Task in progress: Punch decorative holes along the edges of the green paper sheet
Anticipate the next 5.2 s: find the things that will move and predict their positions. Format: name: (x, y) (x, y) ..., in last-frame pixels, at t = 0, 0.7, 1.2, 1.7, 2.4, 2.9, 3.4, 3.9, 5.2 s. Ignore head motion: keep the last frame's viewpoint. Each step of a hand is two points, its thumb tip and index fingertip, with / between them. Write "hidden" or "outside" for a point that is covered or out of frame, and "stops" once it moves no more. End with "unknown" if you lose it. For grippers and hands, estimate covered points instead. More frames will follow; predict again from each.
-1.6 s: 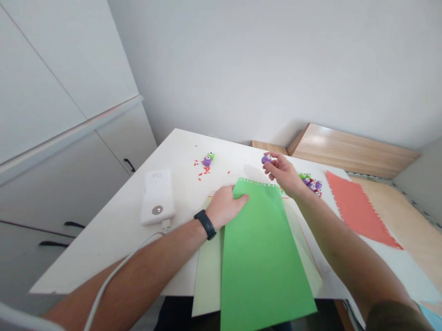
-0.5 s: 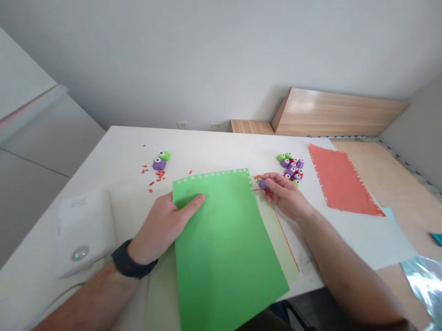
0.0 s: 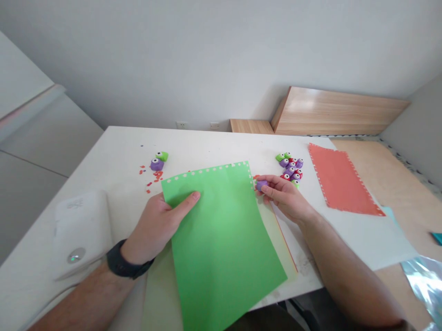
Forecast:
right hand: (262, 187)/(257, 180) (260, 193)/(255, 184) (260, 193)/(255, 184) (260, 195)/(256, 185) (257, 196)/(254, 184) (257, 196)/(255, 185) (256, 196)/(255, 184) (260, 190)/(256, 184) (257, 197)/(255, 186)

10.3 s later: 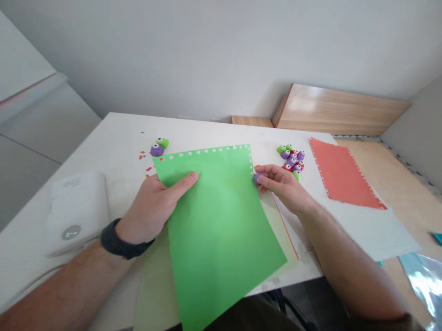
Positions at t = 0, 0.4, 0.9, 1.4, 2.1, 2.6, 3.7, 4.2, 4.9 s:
right hand: (258, 179)/(255, 172) (258, 178)/(255, 172) (257, 182)/(255, 173) (255, 185)/(254, 177) (254, 188)/(255, 179) (254, 187)/(254, 182) (252, 188)/(255, 181) (252, 186)/(255, 181) (259, 179)/(257, 174)

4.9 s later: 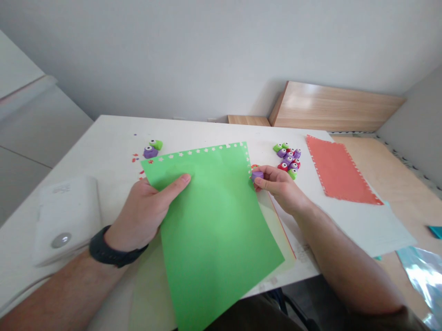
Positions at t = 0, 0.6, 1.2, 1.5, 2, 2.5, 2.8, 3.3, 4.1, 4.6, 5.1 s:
small purple hole punch: (257, 177) (273, 162) (271, 165) (267, 165) (267, 166) (269, 168) (269, 168) (268, 168) (267, 167) (265, 168) (261, 172)
right hand: (254, 179)/(252, 174) (267, 165)/(268, 158) (268, 171)/(270, 157) (267, 172)/(265, 161) (268, 163)/(266, 160) (272, 157)/(267, 172) (273, 156)/(269, 174) (271, 157)/(268, 170) (269, 159)/(265, 170) (266, 160)/(265, 168) (260, 171)/(258, 168)

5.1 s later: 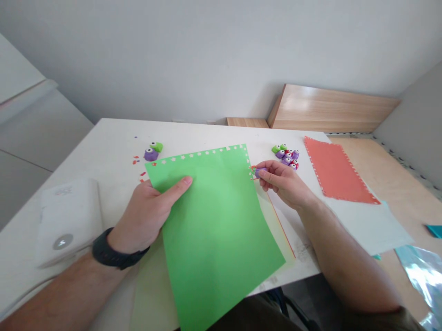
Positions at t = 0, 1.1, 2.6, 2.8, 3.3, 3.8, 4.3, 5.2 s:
small purple hole punch: (260, 173) (257, 178) (252, 183) (252, 185) (251, 184) (252, 185) (252, 184) (256, 180)
right hand: (259, 172)/(257, 169) (257, 179)/(253, 172) (251, 187)/(249, 178) (250, 188)/(249, 178) (249, 191)/(249, 180) (248, 192)/(250, 182) (247, 190)/(250, 183) (253, 183)/(251, 175)

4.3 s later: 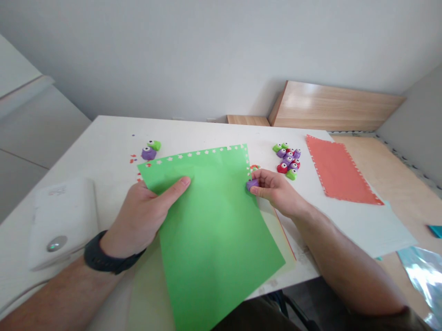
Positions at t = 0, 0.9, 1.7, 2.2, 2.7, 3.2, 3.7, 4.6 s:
right hand: (247, 191)/(251, 183) (254, 184)/(252, 175) stops

